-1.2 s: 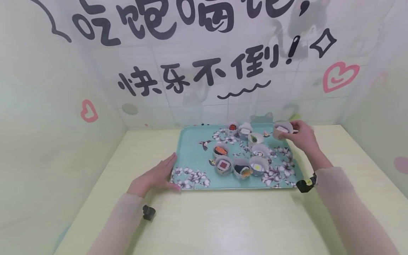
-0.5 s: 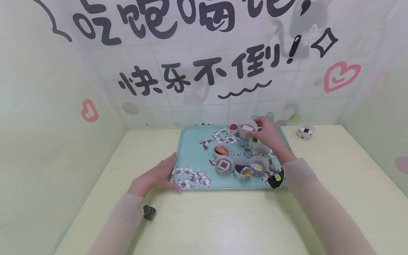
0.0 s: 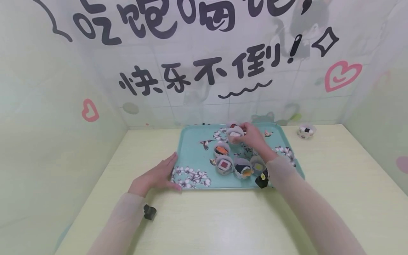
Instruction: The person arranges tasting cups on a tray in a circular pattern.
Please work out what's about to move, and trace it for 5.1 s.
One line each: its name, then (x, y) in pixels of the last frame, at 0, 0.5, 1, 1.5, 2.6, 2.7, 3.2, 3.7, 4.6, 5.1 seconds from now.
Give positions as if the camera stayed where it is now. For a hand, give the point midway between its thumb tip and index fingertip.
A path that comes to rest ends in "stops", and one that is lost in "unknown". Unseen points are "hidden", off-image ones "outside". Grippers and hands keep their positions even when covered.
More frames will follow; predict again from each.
clear tasting cup with white sushi piece: (235, 135) (229, 139) (223, 140) (221, 142) stops
right hand: (230, 133) (223, 137) (222, 136) (221, 136) (258, 124) (261, 123) (279, 116) (295, 110) unknown

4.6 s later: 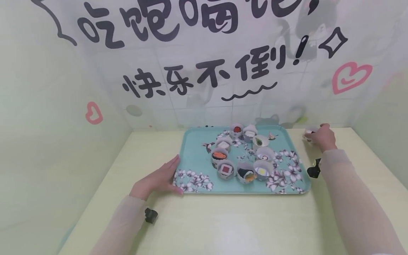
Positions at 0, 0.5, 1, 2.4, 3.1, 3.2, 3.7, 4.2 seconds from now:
clear tasting cup with black-and-white rice ball: (310, 135) (310, 136) (304, 130) (251, 129) (232, 133) (232, 134) (229, 135) (225, 138)

